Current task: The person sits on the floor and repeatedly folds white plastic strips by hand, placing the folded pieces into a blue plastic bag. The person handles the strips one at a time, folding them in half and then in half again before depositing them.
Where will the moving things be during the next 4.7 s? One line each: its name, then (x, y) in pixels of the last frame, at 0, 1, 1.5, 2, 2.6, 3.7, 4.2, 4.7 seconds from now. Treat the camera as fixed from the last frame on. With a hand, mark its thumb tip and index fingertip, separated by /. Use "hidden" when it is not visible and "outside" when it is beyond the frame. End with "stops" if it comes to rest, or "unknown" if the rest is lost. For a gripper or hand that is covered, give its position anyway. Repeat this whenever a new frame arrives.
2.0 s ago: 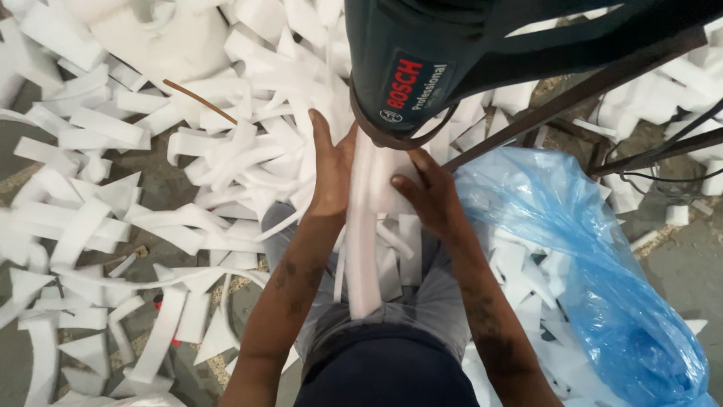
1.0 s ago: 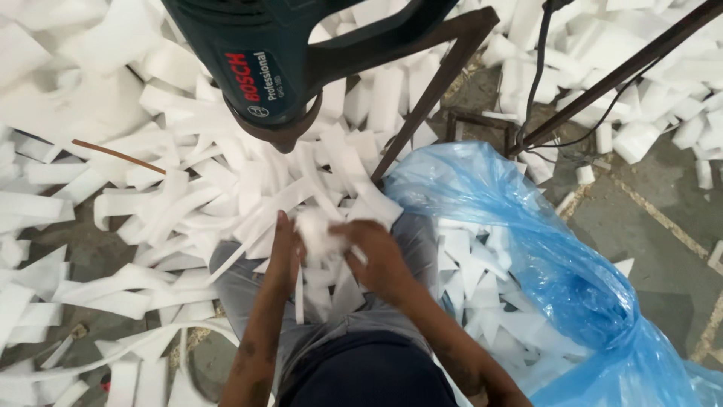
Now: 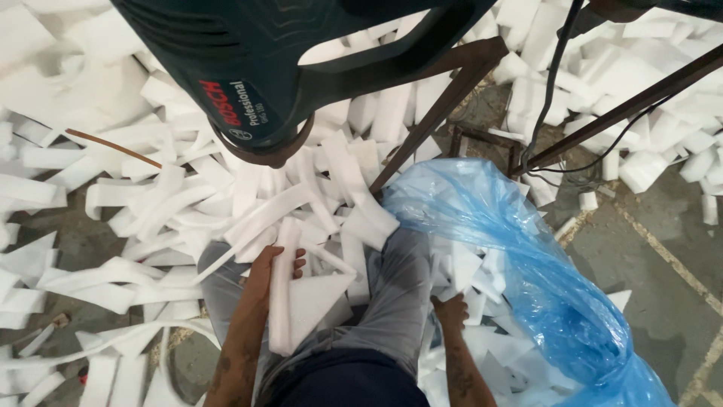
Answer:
white foam strip with triangular side: (294, 294) (315, 288) (315, 307) (325, 308) (321, 311) (292, 245) (306, 292) (291, 225)
white foam triangle: hidden (446, 243) (338, 256) (350, 255) (344, 255) (311, 204) (319, 245) (254, 205)
left hand: (278, 249)/(297, 249) (309, 235)/(326, 232) (322, 242)/(338, 225) (321, 235)/(332, 210) (315, 239)/(325, 211) (237, 178)/(285, 154) (308, 242)/(298, 208) (251, 233)/(254, 226)
right hand: (425, 285)/(468, 283) (453, 237)/(478, 221) (340, 286)/(343, 236) (358, 268)/(367, 222) (351, 276)/(359, 230) (316, 205)/(323, 164) (322, 259)/(324, 215) (343, 252)/(379, 220)

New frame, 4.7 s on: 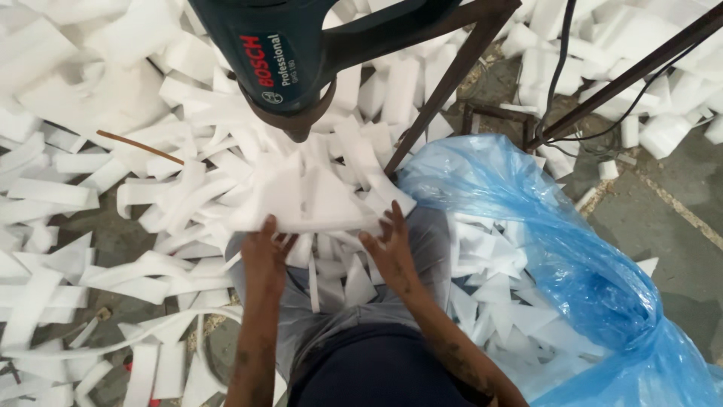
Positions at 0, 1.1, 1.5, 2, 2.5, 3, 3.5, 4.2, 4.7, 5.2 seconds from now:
white foam strip with triangular side: (311, 209) (357, 251) (351, 251) (333, 220) (321, 194) (337, 234) (325, 221) (356, 242) (357, 255) (361, 251)
left hand: (273, 219)/(275, 213) (352, 253)/(346, 216) (345, 252)/(341, 217) (317, 214)/(312, 184) (303, 184)/(296, 150) (323, 218)/(323, 201) (297, 217)/(294, 207) (337, 247)/(335, 238) (356, 256)/(359, 261) (347, 248)/(340, 221)
right hand: (363, 232)/(397, 200) (384, 211)/(368, 183) (370, 211)/(356, 185) (350, 172)/(327, 162) (346, 157)/(330, 145) (381, 194)/(358, 173) (350, 235)/(349, 208) (376, 221)/(371, 192) (380, 230)/(371, 197) (384, 229)/(378, 189)

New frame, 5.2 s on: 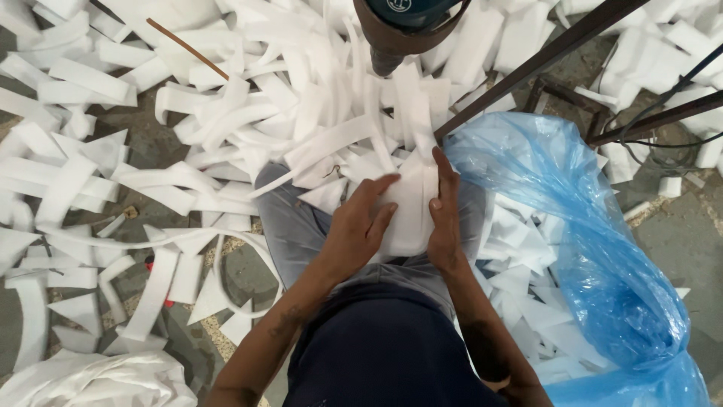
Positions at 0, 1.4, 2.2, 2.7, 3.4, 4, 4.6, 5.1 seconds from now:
white foam strip with triangular side: (407, 213) (373, 142) (391, 202) (371, 187) (366, 195) (369, 196) (531, 255) hidden
left hand: (394, 206)/(393, 176) (358, 121)/(360, 94) (389, 210)/(392, 180) (360, 174)/(358, 167) (362, 187)/(367, 188) (364, 189)/(369, 189) (348, 215)/(335, 183) (354, 211)/(350, 194)
right hand: (437, 195)/(439, 151) (405, 91)/(379, 75) (422, 184)/(413, 150) (392, 197)/(397, 168) (388, 205)/(394, 177) (391, 205)/(398, 176) (554, 268)/(574, 243) (541, 282)/(547, 270)

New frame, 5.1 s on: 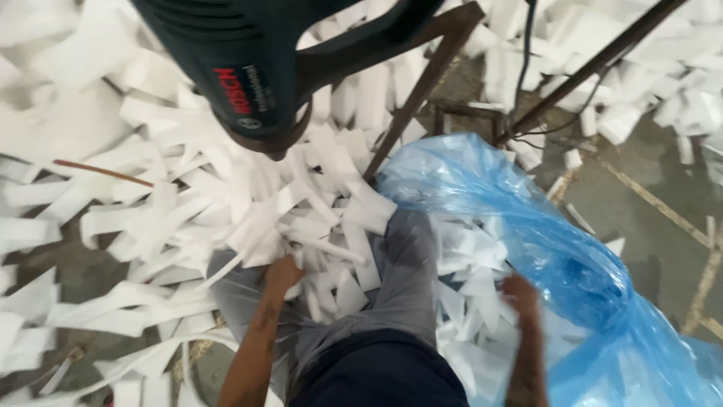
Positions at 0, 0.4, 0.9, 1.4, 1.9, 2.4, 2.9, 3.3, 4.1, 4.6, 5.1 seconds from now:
curved white foam strip: hidden hidden hidden (287, 246) (308, 230) (327, 298) (324, 298) (328, 297) (330, 301) (302, 248) (308, 285)
white foam triangle: hidden hidden (484, 218) (387, 258) (393, 252) (347, 245) (337, 257) (342, 252) (335, 246) (306, 201) (314, 237)
left hand: (312, 270)/(304, 255) (325, 278)/(314, 266) (308, 219)/(330, 237) (303, 216)/(273, 191) (322, 236)/(294, 226) (328, 267)/(323, 234) (310, 235)/(319, 218) (310, 229)/(325, 206) (294, 223)/(323, 206) (232, 166)/(294, 145) (280, 240)/(295, 196)
right hand: (498, 278)/(499, 264) (425, 282)/(436, 274) (493, 203)/(481, 205) (396, 244)/(399, 235) (400, 236)/(397, 220) (358, 240)/(362, 209) (343, 254)/(342, 219) (349, 253)/(349, 215) (339, 251)/(343, 210) (308, 190)/(309, 154) (316, 261)/(318, 211)

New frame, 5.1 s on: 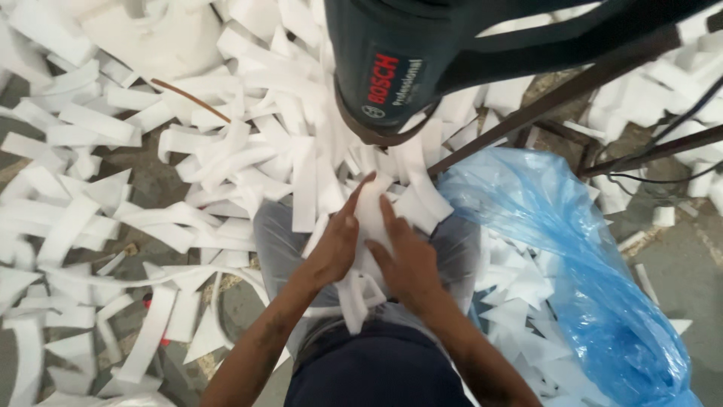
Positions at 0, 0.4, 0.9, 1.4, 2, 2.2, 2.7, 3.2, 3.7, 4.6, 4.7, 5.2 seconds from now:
curved white foam strip: (356, 266) (357, 271) (340, 259) (325, 256) (336, 258) (337, 252) (358, 258) (359, 268) (362, 266) (357, 217) (360, 228) (376, 240)
white foam triangle: (375, 220) (371, 233) (368, 255) (351, 274) (367, 266) (367, 267) (383, 272) (380, 293) (384, 291) (371, 258) (369, 254) (385, 265)
white foam triangle: hidden hidden hidden hidden hidden hidden (415, 219) (390, 238) (392, 232) (373, 180) (376, 196) (383, 212)
left hand: (347, 216)/(368, 174) (347, 223)/(361, 191) (338, 207)/(347, 212) (323, 217)/(344, 225) (328, 208)/(351, 213) (333, 202)/(357, 208) (359, 204)/(369, 180) (365, 210)/(373, 183) (360, 210)/(376, 183) (335, 175)/(353, 134) (346, 206)/(360, 153) (378, 222)/(362, 184)
right hand: (368, 243)/(385, 195) (373, 238)/(383, 196) (397, 278)/(384, 260) (472, 259)/(517, 256) (469, 252)/(504, 245) (524, 262)/(535, 270) (429, 234)/(450, 189) (397, 243)/(404, 204) (395, 242)/(406, 201) (383, 196)/(394, 151) (381, 218)/(393, 172) (392, 227)/(396, 186)

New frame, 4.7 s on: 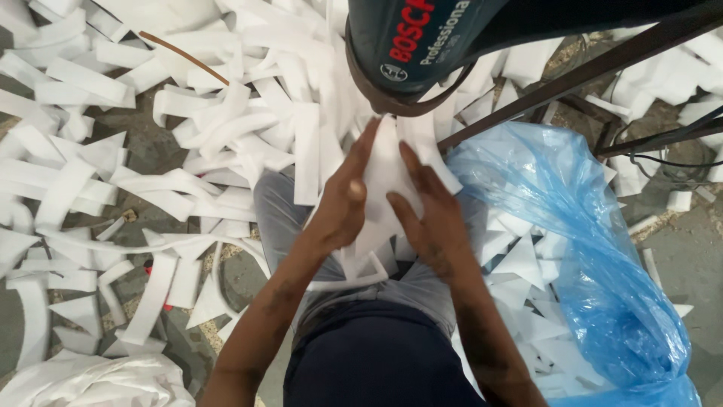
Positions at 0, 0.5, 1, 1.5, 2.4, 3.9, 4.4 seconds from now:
curved white foam strip: (367, 203) (383, 215) (394, 182) (411, 205) (404, 236) (366, 151) (385, 224)
white foam triangle: (376, 232) (391, 242) (419, 164) hidden hidden hidden hidden
white foam triangle: (386, 170) (392, 186) (362, 156) (379, 201) hidden hidden hidden
left hand: (354, 180)/(370, 121) (385, 197)/(370, 155) (358, 184)/(359, 179) (367, 218)/(352, 188) (395, 230)/(399, 199) (354, 111)/(352, 89) (383, 220)/(389, 195)
right hand: (390, 194)/(405, 144) (400, 203)/(406, 159) (429, 196)/(453, 173) (449, 202)/(491, 155) (439, 215)/(429, 170) (406, 94)/(378, 85) (403, 199)/(398, 169)

